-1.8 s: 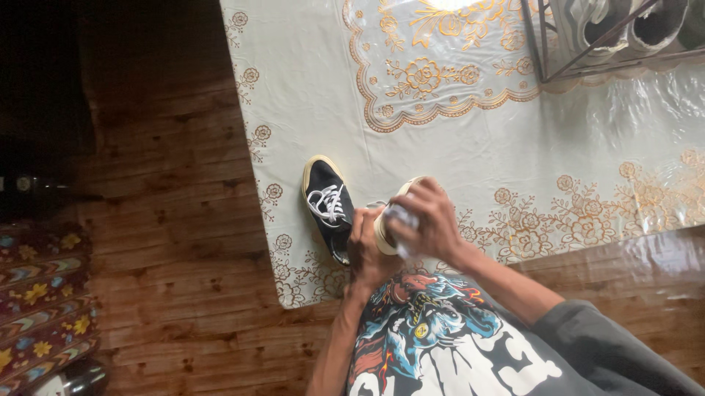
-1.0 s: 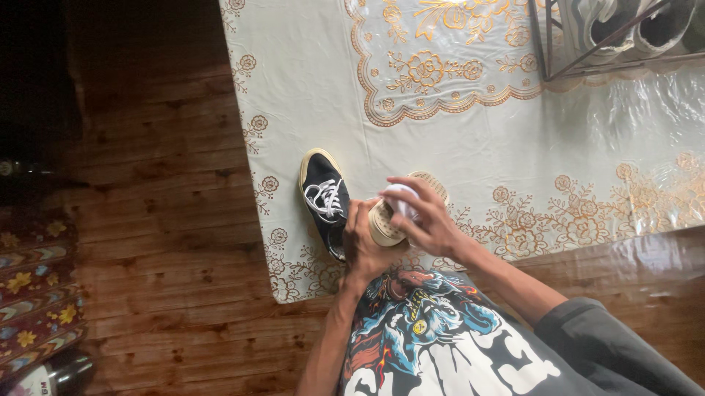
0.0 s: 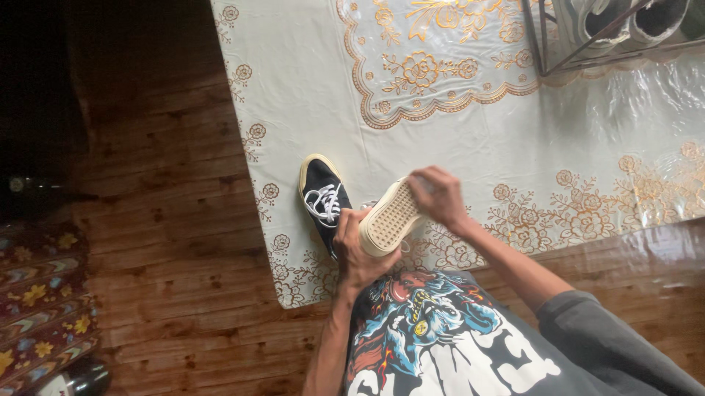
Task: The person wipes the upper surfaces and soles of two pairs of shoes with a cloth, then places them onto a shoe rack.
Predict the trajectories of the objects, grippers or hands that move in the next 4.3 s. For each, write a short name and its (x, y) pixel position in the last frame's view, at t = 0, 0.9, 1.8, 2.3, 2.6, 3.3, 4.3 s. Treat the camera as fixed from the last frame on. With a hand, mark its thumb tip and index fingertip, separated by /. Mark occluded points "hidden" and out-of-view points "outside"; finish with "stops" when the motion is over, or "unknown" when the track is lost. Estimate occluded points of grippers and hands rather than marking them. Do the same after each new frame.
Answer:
black sneaker with white laces: (393, 217) (387, 221) (404, 220) (395, 203) (437, 159) (424, 172) (483, 158)
black sneaker with white laces: (325, 205) (325, 205) (325, 205) (325, 205) (325, 205) (325, 205) (368, 176)
white cloth: (426, 189) (408, 200) (385, 231) (450, 217) (487, 205) (501, 233) (451, 243)
left hand: (400, 241)/(370, 208) (390, 248)/(366, 206) (391, 244)/(374, 214) (402, 239)/(397, 209) (465, 201)/(474, 189) (365, 216)/(354, 209) (399, 222)/(395, 210)
right hand: (410, 181)/(410, 173) (393, 195)/(394, 190) (371, 225)/(372, 209) (442, 200)/(442, 196) (492, 181)/(487, 179) (443, 229)/(448, 209) (433, 223)/(451, 197)

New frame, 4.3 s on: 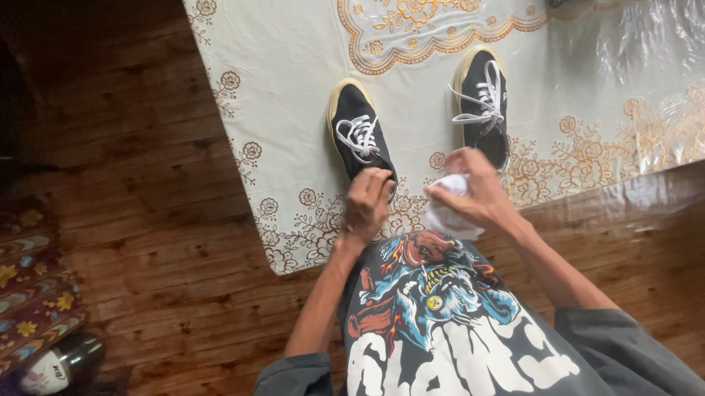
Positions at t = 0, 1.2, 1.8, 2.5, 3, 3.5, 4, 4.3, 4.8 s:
black sneaker with white laces: (360, 137) (357, 135) (353, 125) (357, 120) (360, 119) (357, 119) (355, 114) (357, 117) (362, 127)
white cloth: (452, 207) (395, 176) (384, 163) (369, 144) (370, 149) hidden hidden hidden (375, 152)
left hand: (394, 186)/(391, 173) (366, 143)/(361, 132) (369, 135)/(365, 127) (361, 126)/(354, 120) (364, 126)/(356, 122) (363, 129)/(354, 123) (366, 131)/(358, 120) (364, 127)/(356, 119) (362, 128)/(353, 110)
right hand: (432, 186)/(452, 156) (375, 190)/(372, 171) (379, 160)/(379, 151) (388, 174)/(372, 142) (381, 166)/(373, 149) (383, 170)/(372, 159) (376, 157)/(369, 146) (382, 158)/(374, 151) (387, 165)/(383, 148)

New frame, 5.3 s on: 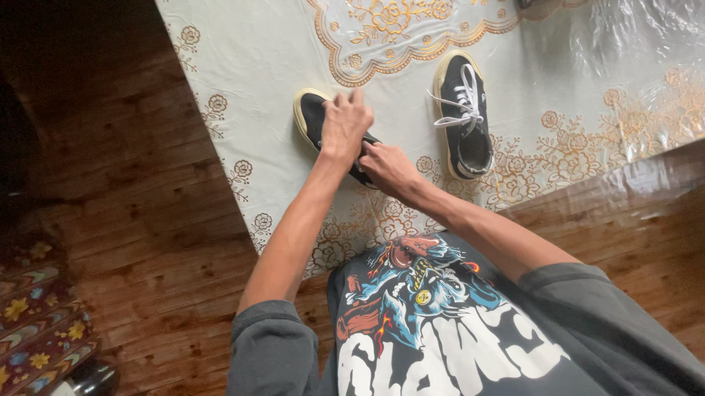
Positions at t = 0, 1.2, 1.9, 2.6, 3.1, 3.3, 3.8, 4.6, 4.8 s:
white cloth: hidden (370, 162) (366, 159) (366, 166) (375, 157) (379, 153) (390, 142) (376, 174) (385, 168)
left hand: (350, 126)/(356, 113) (356, 140)/(357, 142) (353, 133)/(349, 126) (357, 147)/(351, 138) (356, 139)/(347, 131) (349, 131)/(342, 129) (354, 139)/(349, 135) (394, 196)/(385, 182) (391, 196)/(378, 182)
right hand: (369, 168)/(365, 161) (383, 170)/(359, 146) (382, 172)/(363, 138) (378, 168)/(361, 138) (368, 151)/(370, 151) (364, 150)/(362, 148) (405, 133)/(396, 130) (387, 172)/(372, 163) (364, 177)/(370, 172)

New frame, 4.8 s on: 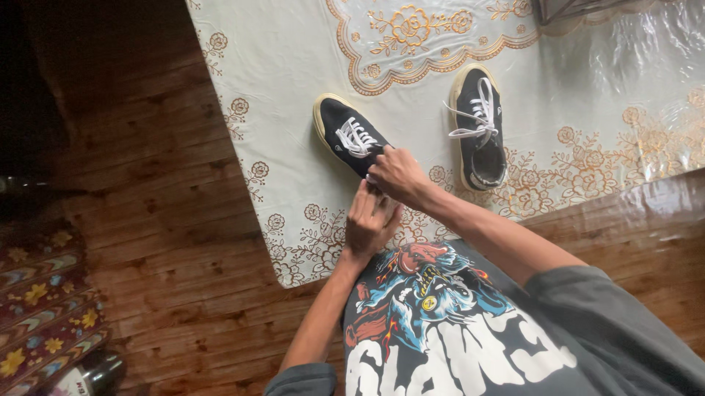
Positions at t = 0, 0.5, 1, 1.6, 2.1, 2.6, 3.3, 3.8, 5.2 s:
black sneaker with white laces: (356, 143) (359, 149) (364, 152) (369, 204) (382, 195) (380, 195) (367, 186) (367, 184) (352, 175)
white cloth: (397, 178) (424, 160) (435, 165) (373, 182) (405, 134) (385, 157) (396, 137) (367, 141) (373, 200)
left hand: (402, 205)/(390, 192) (402, 187)/(387, 186) (409, 193)/(402, 189) (364, 212)/(360, 232) (395, 231)/(373, 240) (386, 234)/(368, 242) (357, 204)/(351, 230) (349, 186)/(338, 217) (331, 199)/(328, 168)
right hand: (376, 185)/(381, 181) (432, 152)/(421, 149) (421, 169)/(443, 126) (382, 184)/(376, 158) (402, 140)/(403, 111) (394, 167)/(371, 154) (399, 156)/(403, 130) (386, 160)/(379, 131) (381, 215)/(368, 208)

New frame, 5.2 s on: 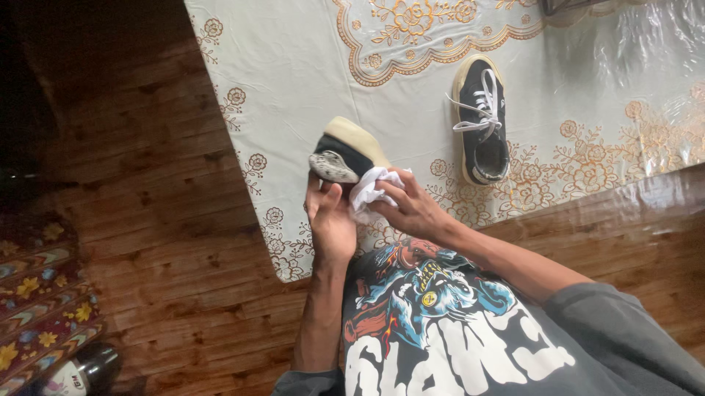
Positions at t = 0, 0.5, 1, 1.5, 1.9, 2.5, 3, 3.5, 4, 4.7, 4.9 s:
black sneaker with white laces: (355, 165) (333, 154) (339, 184) (367, 208) (380, 218) (391, 220) (383, 176) (377, 171) (368, 168) (373, 141) (373, 141)
white cloth: (374, 191) (350, 173) (416, 167) (363, 195) (350, 176) (413, 188) (365, 166) (351, 183) (422, 137) (449, 184) (472, 183)
left hand: (333, 189)/(330, 157) (315, 161)/(328, 158) (260, 194)/(277, 170) (318, 192)/(312, 186) (373, 230)/(344, 185) (386, 245)/(363, 207) (377, 218)/(347, 188) (367, 211)/(338, 185) (361, 207)/(337, 175) (397, 195)/(401, 192) (413, 209)/(421, 200)
right hand: (382, 207)/(369, 199) (369, 191)/(355, 181) (429, 189)/(419, 169) (385, 209)/(372, 187) (352, 201)/(355, 176) (408, 181)/(417, 175) (388, 194)/(374, 175) (365, 205)/(356, 183) (427, 143)/(426, 121) (452, 160)/(438, 158) (452, 172)/(445, 164)

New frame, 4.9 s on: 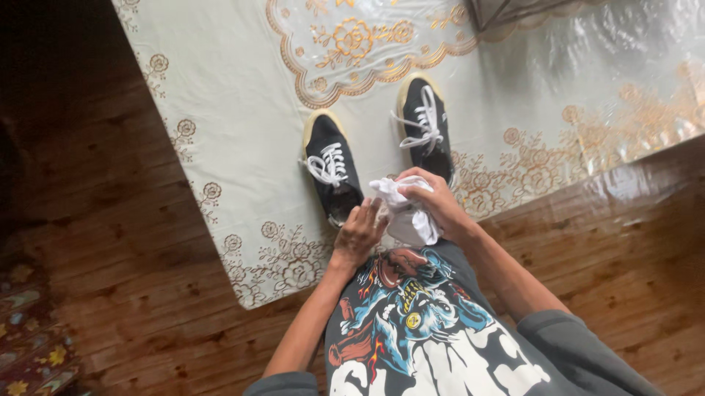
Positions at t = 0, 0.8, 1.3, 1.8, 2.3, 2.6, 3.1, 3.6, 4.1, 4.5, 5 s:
black sneaker with white laces: (425, 132) (425, 132) (425, 132) (425, 132) (418, 141) (418, 144) (474, 181) (654, 118) outside outside outside
black sneaker with white laces: (332, 167) (331, 162) (340, 160) (354, 158) (361, 157) (364, 158) (390, 180) (523, 137) outside outside outside
white cloth: (405, 207) (479, 141) (477, 132) (478, 142) (521, 147) stops
left hand: (376, 226)/(383, 217) (377, 201)/(379, 184) (396, 206)/(382, 197) (409, 208)/(395, 192) (398, 214)/(391, 207) (399, 218)/(396, 208) (423, 224)/(413, 217) (557, 209)/(544, 205) outside outside outside
right hand: (401, 191)/(396, 182) (482, 127)/(477, 127) (454, 168)/(441, 142) (443, 172)/(455, 143) (413, 223)/(416, 199) (415, 210)/(415, 200) (454, 250)/(450, 230) (591, 200)/(586, 190) outside outside outside

